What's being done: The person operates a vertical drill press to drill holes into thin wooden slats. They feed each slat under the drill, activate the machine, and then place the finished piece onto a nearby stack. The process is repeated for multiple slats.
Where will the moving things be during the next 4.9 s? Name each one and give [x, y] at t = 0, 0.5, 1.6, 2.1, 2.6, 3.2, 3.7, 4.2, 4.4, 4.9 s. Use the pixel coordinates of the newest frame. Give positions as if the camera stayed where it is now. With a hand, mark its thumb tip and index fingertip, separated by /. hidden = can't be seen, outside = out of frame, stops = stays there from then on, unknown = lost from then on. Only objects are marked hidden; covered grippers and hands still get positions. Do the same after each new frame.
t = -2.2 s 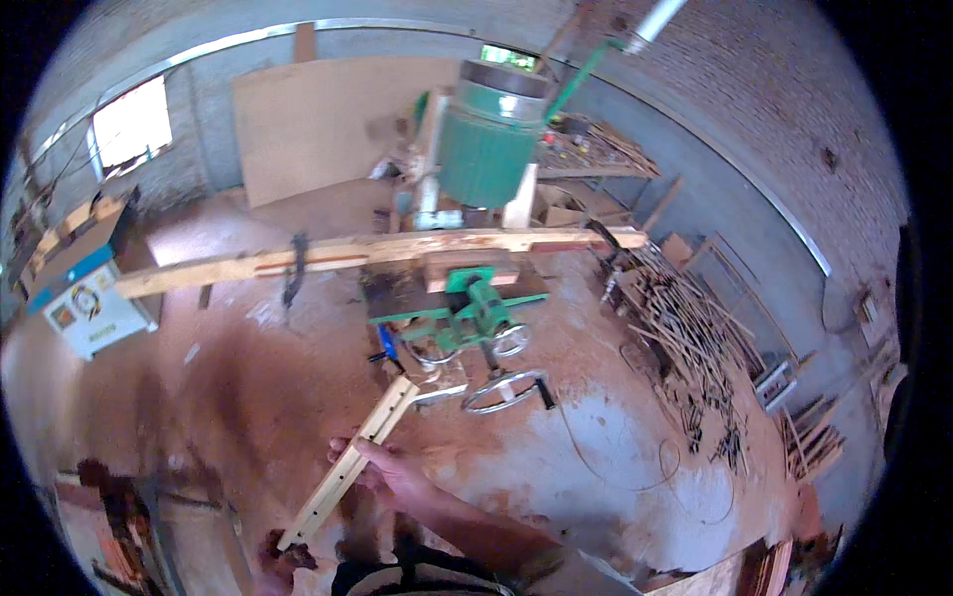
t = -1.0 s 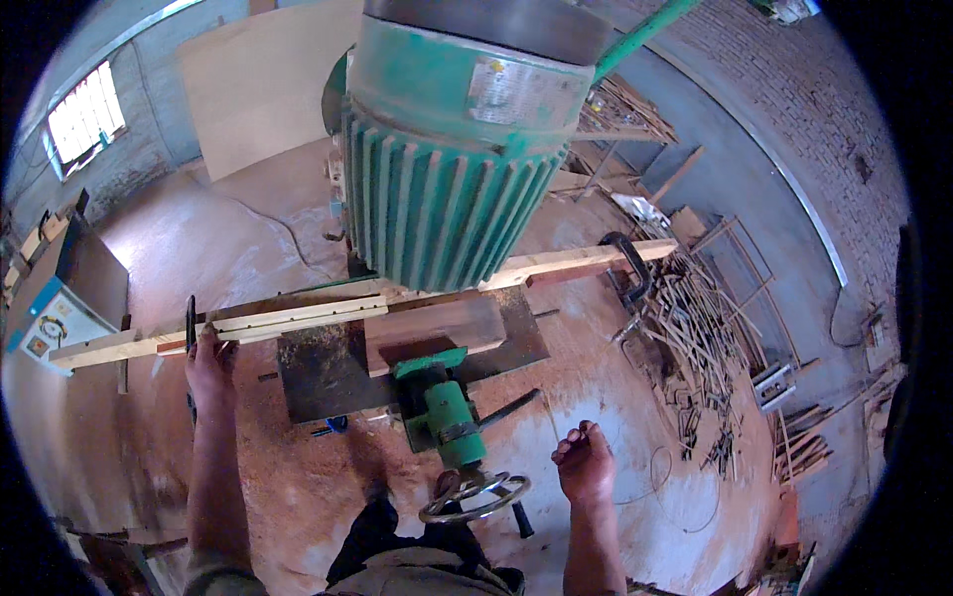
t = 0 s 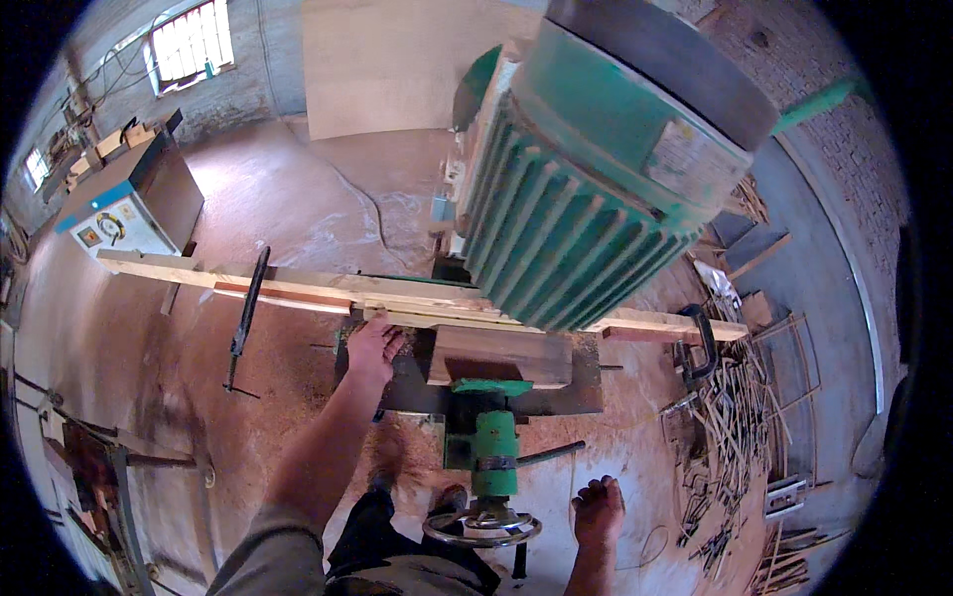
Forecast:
long green feed lever with white grip: [826, 98] [826, 98] hidden [833, 289] [802, 352] [758, 397] [708, 414] [860, 219] [844, 92] [844, 92]
black clamp lever: [549, 453] [554, 454] [425, 448] [425, 448] [425, 448] [425, 448] [425, 448] [425, 448] [425, 448] [558, 451]
left hand: [380, 310]/[386, 312] [370, 310]/[367, 309] [360, 307]/[363, 309] [357, 308]/[360, 308] [357, 306]/[364, 309] [356, 306]/[362, 309] [355, 306]/[361, 309] [350, 309]/[353, 308] [349, 310]/[350, 309] [348, 310]/[345, 312]
right hand: [614, 481]/[604, 480] [617, 431]/[594, 432] unknown

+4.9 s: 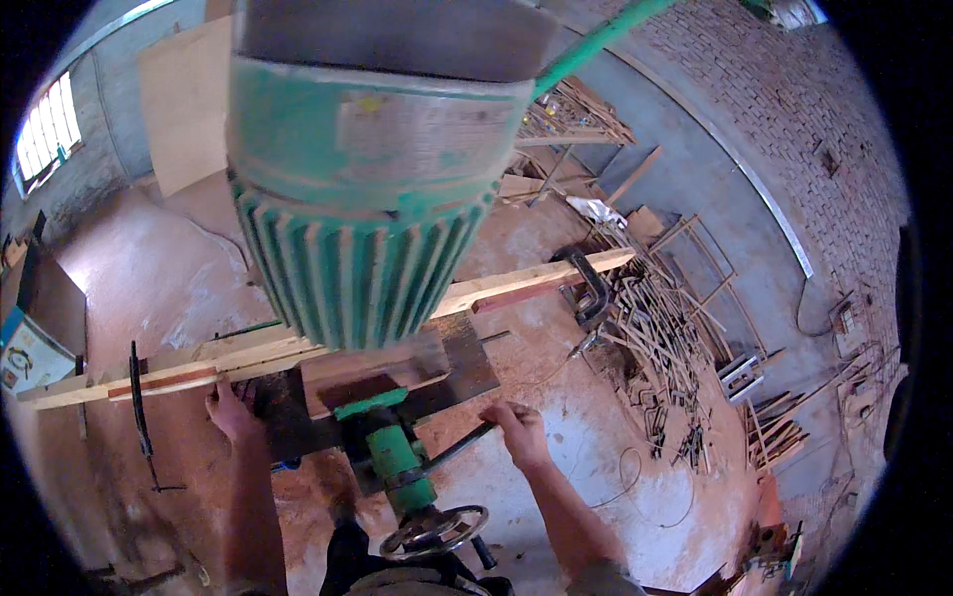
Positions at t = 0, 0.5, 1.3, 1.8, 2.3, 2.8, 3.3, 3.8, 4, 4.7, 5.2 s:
pale wooden slat with holes: [302, 355] [406, 325] [419, 329] [436, 326] [436, 326] [436, 326] [436, 326] [436, 326] [436, 326] [436, 326] [414, 323]
long green feed lever with white grip: [614, 27] [614, 27] [614, 27] [614, 27] [711, 87] [699, 238] [664, 313] [601, 368] [593, 376] [575, 56] [575, 56]
black clamp lever: [462, 443] [332, 488] [332, 488] [332, 488] [332, 488] [332, 488] [332, 488] [332, 488] [332, 488] [335, 488] [402, 467]
left hand: [220, 375]/[221, 377] [291, 356]/[280, 357] [296, 361]/[293, 358] [268, 425]/[265, 419] [270, 427]/[267, 421] [270, 426]/[268, 420] [271, 426]/[268, 419] [269, 428]/[266, 419] [268, 427]/[266, 417] [247, 459]/[272, 443] [482, 472]/[482, 428]
right hand: [496, 402]/[484, 419] [468, 360]/[463, 357] [344, 454]/[348, 460] [755, 142]/[716, 136] unknown

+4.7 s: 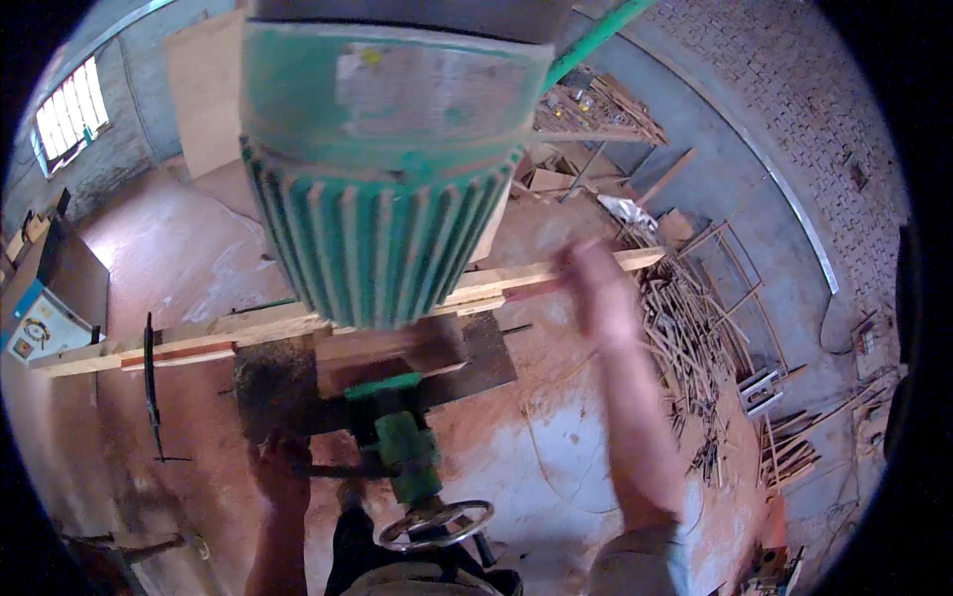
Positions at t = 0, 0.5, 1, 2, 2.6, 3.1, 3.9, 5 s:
pale wooden slat with holes: [447, 311] [437, 310] [536, 285] outside hidden hidden hidden hidden
black clamp lever: [340, 471] [411, 455] [477, 435] hidden hidden hidden hidden hidden
left hand: [255, 434]/[282, 420] [493, 468]/[497, 422] [367, 518]/[350, 484] unknown
right hand: [588, 253]/[574, 257] [484, 293]/[474, 298] [596, 268]/[582, 269] outside unknown

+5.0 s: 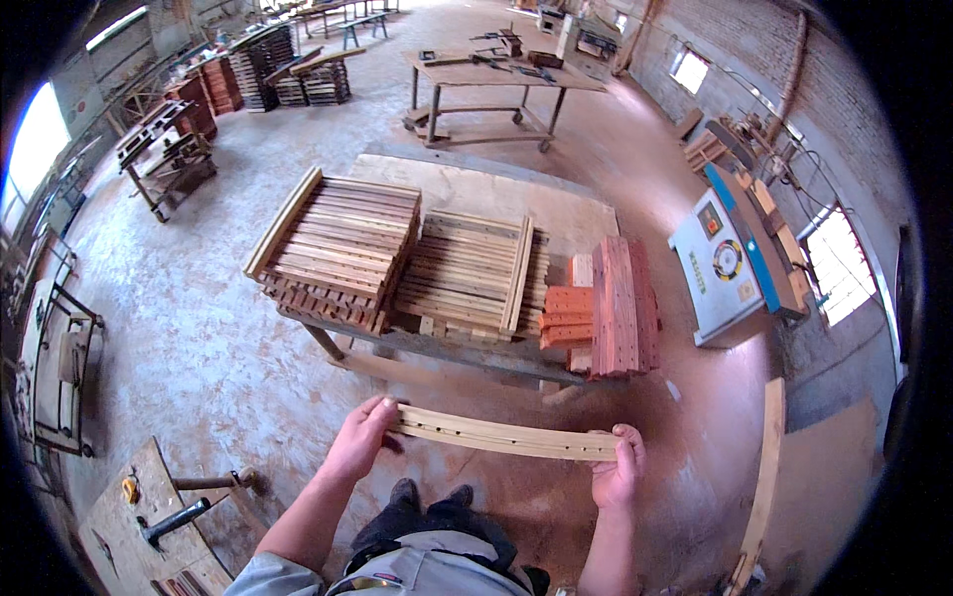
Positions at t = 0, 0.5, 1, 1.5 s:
pale wooden slat with holes: [503, 438] [460, 381] [331, 222] [306, 215]
left hand: [394, 403]/[404, 406] [441, 403]/[429, 388] [324, 258]/[309, 254] [302, 236]/[292, 230]
right hand: [625, 440]/[619, 431] [604, 409]/[598, 393] [575, 405]/[568, 405] [554, 387]/[548, 387]

